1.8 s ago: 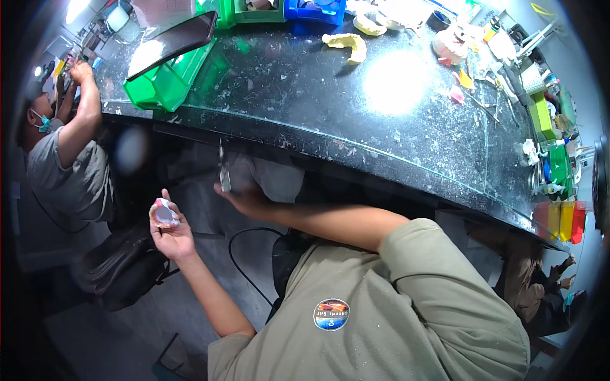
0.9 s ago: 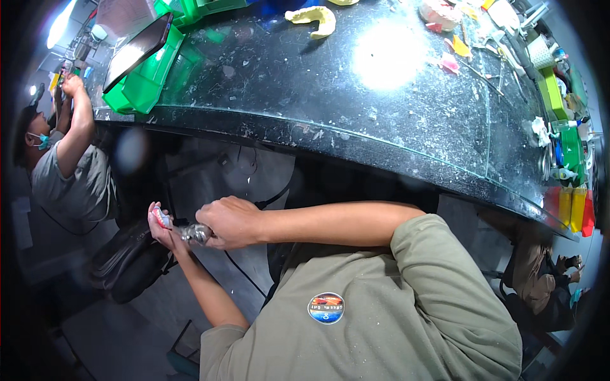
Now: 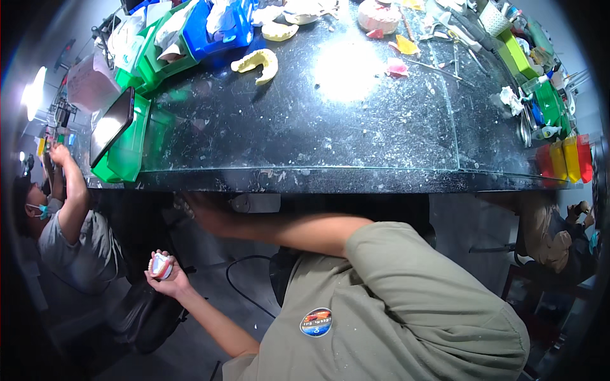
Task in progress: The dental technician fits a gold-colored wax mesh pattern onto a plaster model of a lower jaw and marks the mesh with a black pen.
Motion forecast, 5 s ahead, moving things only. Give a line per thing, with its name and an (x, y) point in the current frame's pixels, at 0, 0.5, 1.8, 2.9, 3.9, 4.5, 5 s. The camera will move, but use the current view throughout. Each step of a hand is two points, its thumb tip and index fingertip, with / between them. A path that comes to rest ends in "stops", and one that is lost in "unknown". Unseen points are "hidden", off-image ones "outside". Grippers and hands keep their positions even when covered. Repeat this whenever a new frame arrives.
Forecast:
plaster jaw model with pink wax and teeth: (161, 266) (185, 145) (387, 74) (386, 74) (389, 72) (388, 58) (384, 52)
gold mesh sheet: (406, 45) (406, 45) (397, 74) (422, 55) (412, 68) (407, 107) (415, 102)
left hand: (146, 266)/(151, 250) (137, 133)/(193, 107) (353, 27)/(394, 61) (368, 56)/(391, 63) (354, 47)/(392, 60) (374, 44)/(380, 38) (370, 37)/(372, 32)
right hand: (188, 207)/(181, 189) (231, 249)/(234, 241) (406, 73)/(411, 60) (432, 50)/(433, 38) (425, 62)/(425, 47) (410, 90)/(390, 66) (414, 82)/(402, 70)

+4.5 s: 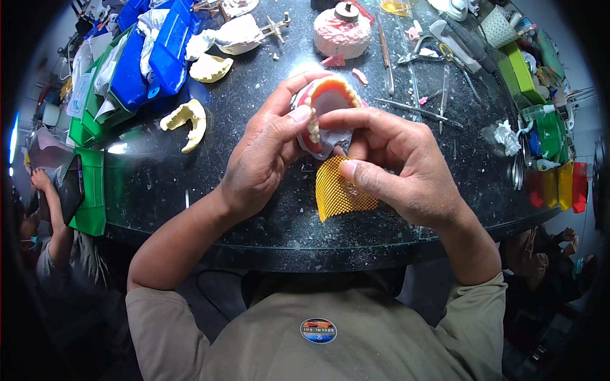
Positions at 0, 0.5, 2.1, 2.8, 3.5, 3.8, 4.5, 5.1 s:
plaster jaw model with pink wax and teeth: (327, 114) (322, 104) (312, 103) (281, 84) (283, 86) (278, 81) (289, 91) (329, 123)
gold mesh sheet: (343, 189) (351, 189) (362, 144) (362, 144) (362, 144) (362, 144) (358, 147) (336, 126)
left hand: (298, 104)/(323, 76) (294, 92)/(313, 66) (275, 86)/(312, 78) (244, 69)/(277, 66) (243, 68)/(281, 64) (239, 65)/(276, 62) (257, 73)/(293, 71) (339, 166)/(337, 96)
right hand: (348, 170)/(326, 129) (353, 162)/(339, 142) (385, 85)/(386, 77) (354, 31)/(373, 7) (351, 42)/(352, 2) (365, 32)/(370, 7) (377, 143)/(369, 111) (359, 130)/(362, 106)

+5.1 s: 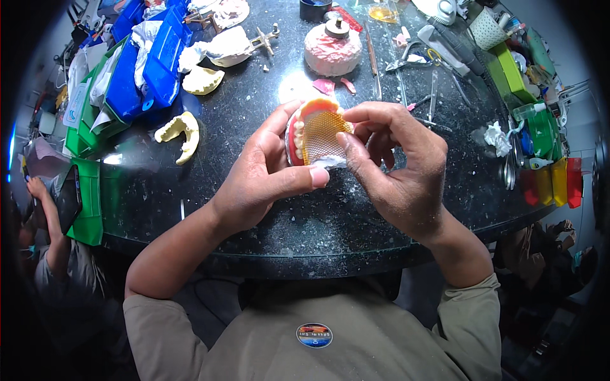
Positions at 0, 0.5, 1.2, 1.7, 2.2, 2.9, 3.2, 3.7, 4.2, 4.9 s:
plaster jaw model with pink wax and teeth: (316, 133) (319, 138) (319, 145) (316, 149) (318, 147) (321, 149) (322, 150) (316, 153) (314, 150) (319, 156)
gold mesh sheet: (323, 136) (326, 139) (325, 145) (328, 153) (324, 150) (329, 153) (331, 154) (326, 150) (325, 147) (330, 162)
left hand: (326, 175)/(325, 106) (327, 165)/(325, 110) (322, 167)/(320, 119) (323, 156)/(323, 117) (332, 162)/(323, 113) (327, 163)/(316, 105) (327, 161)/(316, 105) (323, 152)/(316, 107) (323, 152)/(314, 107) (326, 161)/(321, 114)
right hand: (346, 139)/(348, 116) (339, 144)/(348, 108) (328, 151)/(327, 116) (335, 137)/(335, 116) (342, 139)/(342, 110) (335, 139)/(331, 120) (334, 143)/(331, 125) (346, 127)/(332, 121) (353, 126)/(332, 116) (333, 147)/(326, 126)

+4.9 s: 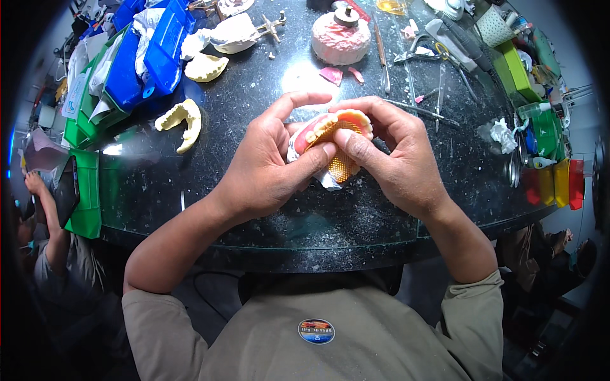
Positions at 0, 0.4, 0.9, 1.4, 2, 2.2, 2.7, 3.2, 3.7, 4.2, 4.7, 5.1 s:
plaster jaw model with pink wax and teeth: (328, 146) (332, 141) (326, 143) (328, 149) (332, 153) (333, 152) (332, 153) (334, 153) (333, 159) (332, 146) (331, 140) (327, 138)
gold mesh sheet: (338, 152) (339, 145) (333, 147) (336, 155) (337, 159) (337, 158) (337, 160) (336, 162) (338, 169) (339, 151) (339, 146) (335, 142)
left hand: (335, 151)/(330, 103) (333, 139)/(330, 115) (326, 138)/(327, 117) (330, 142)/(333, 120) (331, 147)/(334, 124) (329, 146)/(334, 122) (329, 146)/(332, 123) (332, 146)/(337, 120) (336, 156)/(341, 126) (332, 144)/(334, 115) (334, 137)/(332, 105) (327, 131)/(329, 104)
right hand: (342, 137)/(335, 115) (348, 128)/(345, 109) (347, 142)/(338, 113) (350, 146)/(340, 123) (349, 146)/(343, 128) (352, 145)/(344, 129) (350, 148)/(347, 135) (350, 149)/(343, 134) (344, 152)/(334, 138) (353, 143)/(347, 93) (349, 136)/(336, 98) (349, 132)/(337, 103)

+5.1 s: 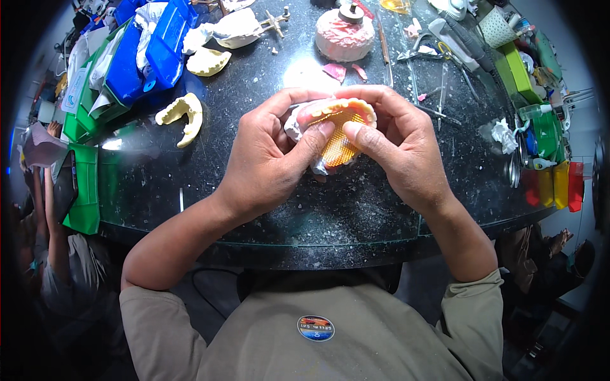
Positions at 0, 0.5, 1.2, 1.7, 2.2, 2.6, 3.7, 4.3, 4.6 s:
plaster jaw model with pink wax and teeth: (330, 133) (333, 139) (338, 141) (338, 140) (340, 138) (341, 137) (341, 141) stops
gold mesh sheet: (337, 138) (343, 148) (346, 147) (345, 146) (344, 142) (347, 141) (348, 146) stops
left hand: (330, 126)/(332, 100) (335, 136)/(337, 105) (310, 155)/(333, 105) (319, 145)/(340, 105) (311, 156)/(332, 102) (312, 153)/(332, 103) (314, 157)/(333, 111) (315, 158)/(336, 113) (325, 153)/(336, 111)
right hand: (352, 128)/(340, 99) (349, 134)/(342, 104) (352, 133)/(346, 108) (352, 133)/(346, 104) (355, 130)/(350, 102) (362, 124)/(359, 93) (357, 134)/(347, 111) (354, 133)/(343, 117) (351, 135)/(342, 119)

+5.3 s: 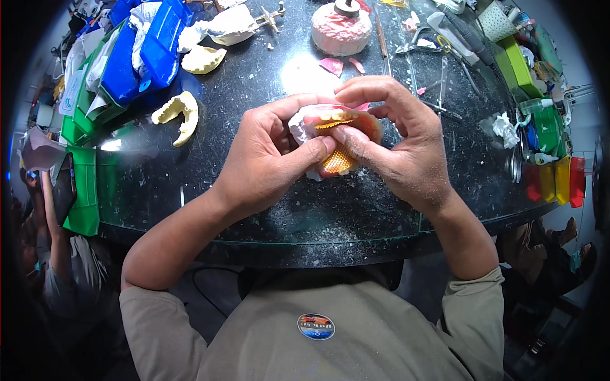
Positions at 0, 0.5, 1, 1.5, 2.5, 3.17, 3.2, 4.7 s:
gold mesh sheet: (339, 148) (339, 150) (341, 151) (337, 146) (344, 150) (350, 153) (350, 153) (345, 141)
left hand: (336, 141)/(341, 105) (336, 148)/(337, 107) (335, 153)/(339, 110) (330, 138)/(333, 102) (331, 146)/(336, 114) (344, 155)/(344, 117) (344, 155)/(344, 118) (333, 142)/(330, 108)
right hand: (346, 134)/(342, 100) (346, 136)/(337, 102) (349, 138)/(338, 104) (344, 129)/(334, 97) (335, 137)/(333, 94) (335, 137)/(321, 101) (334, 137)/(321, 100) (348, 117)/(335, 85)

